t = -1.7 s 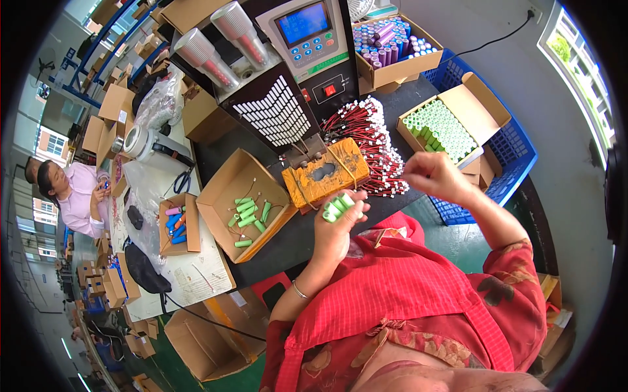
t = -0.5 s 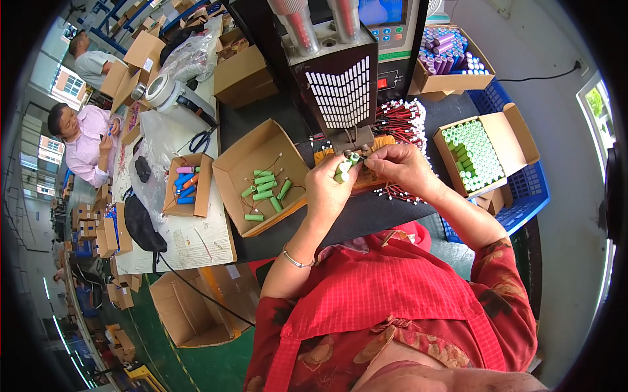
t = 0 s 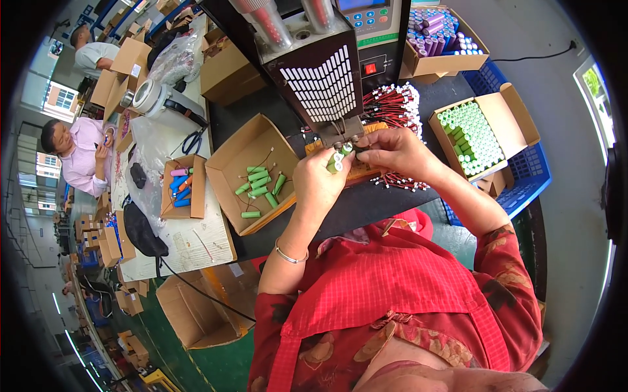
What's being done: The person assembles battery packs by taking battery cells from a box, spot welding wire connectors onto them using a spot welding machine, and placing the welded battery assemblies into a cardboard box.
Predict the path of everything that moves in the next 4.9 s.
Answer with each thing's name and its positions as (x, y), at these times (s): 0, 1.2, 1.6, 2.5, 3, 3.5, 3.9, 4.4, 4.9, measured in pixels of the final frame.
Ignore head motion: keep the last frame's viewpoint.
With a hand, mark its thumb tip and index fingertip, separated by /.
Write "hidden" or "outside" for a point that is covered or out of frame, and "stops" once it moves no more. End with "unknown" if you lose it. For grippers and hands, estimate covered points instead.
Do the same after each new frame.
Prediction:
bunch of green battery cells: (339, 159) (307, 162) (262, 178) (345, 175) (340, 161) (340, 152) (339, 162) stops
red and black wire connector: hidden hidden (406, 128) (392, 204) (363, 150) (356, 140) (358, 143) stops
left hand: (347, 158)/(340, 148) (321, 157)/(313, 146) (271, 171)/(269, 159) (366, 177)/(363, 163) (352, 162)/(347, 153) (348, 154)/(343, 152) (363, 170)/(357, 156) (349, 154)/(346, 146) (348, 157)/(345, 151)
right hand: (364, 155)/(363, 153) (377, 148)/(372, 140) (407, 134)/(410, 131) (395, 214)/(393, 201) (369, 153)/(370, 162) (362, 148)/(365, 158) (394, 152)/(396, 155) (367, 150)/(368, 155) (362, 151)/(362, 158)

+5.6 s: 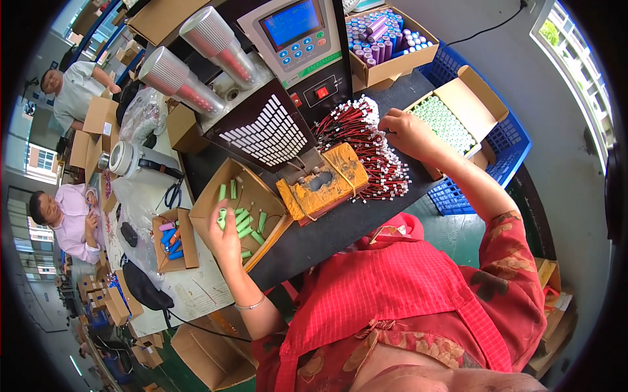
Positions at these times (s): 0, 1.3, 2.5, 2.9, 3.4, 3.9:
bunch of green battery cells: (224, 218) (262, 211) (262, 217) (271, 218) (274, 224) (328, 211)
red and black wire connector: (383, 131) (390, 126) (399, 130) (393, 143) (396, 145) (404, 173)
left hand: (231, 209)/(227, 201) (272, 207)/(268, 199) (273, 213)/(272, 200) (284, 216)/(286, 203) (287, 220)/(287, 204) (339, 211)/(339, 193)
right hand: (387, 135)/(381, 131) (405, 124)/(406, 126) (424, 131)/(425, 130) (409, 146)/(408, 144) (410, 151)/(407, 147) (408, 179)/(406, 180)

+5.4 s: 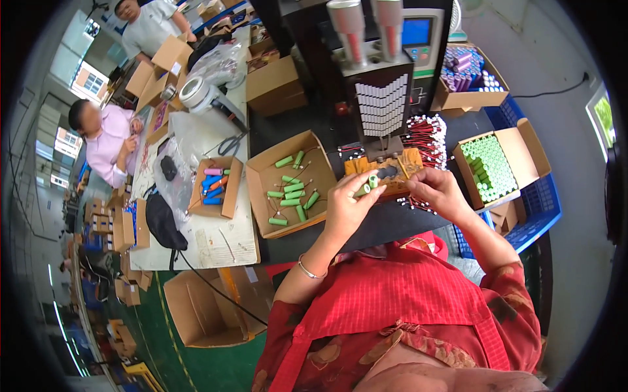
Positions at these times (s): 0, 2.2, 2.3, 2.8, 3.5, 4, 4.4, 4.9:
bunch of green battery cells: (366, 186) (287, 182) (286, 183) (317, 185) (350, 205) (344, 213) (362, 218) (368, 221)
red and black wire connector: hidden (447, 156) (447, 158) (464, 153) (438, 199) (435, 183) (467, 122) (402, 230)
left hand: (380, 190)/(374, 174) (299, 178)/(293, 163) (300, 179)/(294, 164) (323, 187)/(321, 172) (358, 203)/(364, 185) (360, 214)/(363, 209) (377, 220)/(380, 210) (386, 222)/(388, 220)
right hand: (409, 184)/(411, 189) (450, 160)/(449, 155) (450, 161)/(450, 157) (467, 157)/(470, 159) (436, 191)/(437, 196) (443, 183)/(437, 184) (473, 127)/(467, 134) (416, 247)/(405, 240)

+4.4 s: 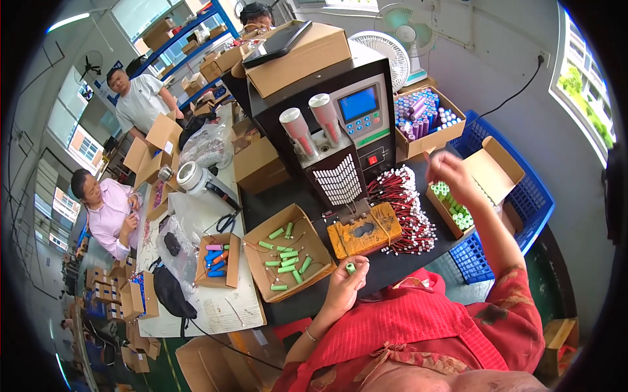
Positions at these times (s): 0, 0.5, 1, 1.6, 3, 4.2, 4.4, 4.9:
bunch of green battery cells: (350, 269) (356, 270) (352, 250) (359, 224) (360, 224) hidden hidden hidden
red and black wire connector: (429, 162) (389, 272) (383, 245) (371, 220) (378, 227) hidden hidden hidden
left hand: (364, 267)/(365, 259) (372, 268)/(374, 266) (362, 253)/(362, 240) (363, 228)/(361, 220) (359, 230)/(358, 219) (313, 241)/(302, 231) (312, 241)/(305, 233) (313, 240)/(311, 234)
right hand: (435, 164)/(432, 172) (405, 284)/(395, 280) (387, 247)/(388, 251) (371, 222)/(372, 231) (374, 224)/(374, 219) (451, 197)/(441, 186) stops

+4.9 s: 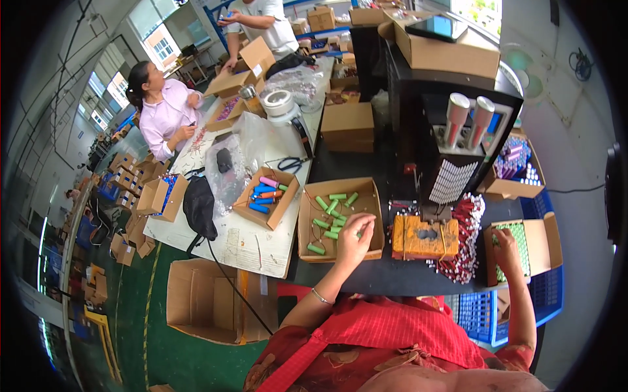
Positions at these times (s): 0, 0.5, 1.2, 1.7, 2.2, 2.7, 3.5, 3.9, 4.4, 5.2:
bunch of green battery cells: hidden (497, 238) (496, 235) (498, 252) (434, 290) (430, 301) (423, 253) (402, 249) (406, 262) (416, 233)
red and black wire connector: hidden hidden hidden hidden hidden (475, 220) (460, 280) (443, 268) (430, 265) (435, 228)
left hand: (372, 222)/(373, 216) (370, 224)/(371, 218) (363, 222)/(363, 216) (472, 287)/(482, 248) (442, 300)/(448, 292) (436, 309)/(443, 304) (437, 261)/(438, 247) (416, 254)/(415, 241) (422, 267)/(422, 257) (422, 236)/(423, 227)
right hand: (499, 246)/(495, 232) (498, 245)/(493, 233) (495, 240)/(494, 232) (493, 268)/(491, 258) (451, 287)/(452, 274) (480, 231)/(476, 228) (463, 282)/(464, 283) (447, 278)/(447, 277) (431, 272)/(428, 272) (436, 230)/(433, 240)

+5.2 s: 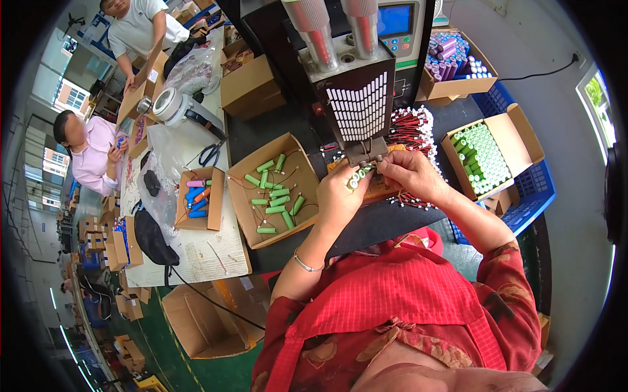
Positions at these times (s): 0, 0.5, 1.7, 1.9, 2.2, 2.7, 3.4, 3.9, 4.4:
bunch of green battery cells: (359, 175) (354, 182) (355, 179) (354, 178) (307, 179) (274, 195) (317, 201) (364, 205) (359, 175)
red and black wire connector: (380, 163) (382, 178) (377, 167) (382, 168) hidden hidden hidden hidden hidden
red and black wire connector: hidden hidden hidden hidden hidden (420, 138) (445, 151) (394, 215) (381, 165)
left hand: (368, 176)/(366, 166) (365, 180)/(360, 168) (366, 175)/(358, 172) (365, 176)/(359, 169) (320, 175)/(312, 164) (281, 189)/(277, 180) (321, 191)/(328, 179) (384, 207)/(377, 189) (369, 176)/(366, 167)
right hand: (381, 165)/(383, 176) (391, 178)/(385, 175) (385, 173)/(387, 173) (382, 174)/(384, 172) (418, 147)/(417, 139) (421, 148)/(424, 143) (453, 167)/(453, 167) (401, 229)/(394, 213) (384, 168)/(385, 179)

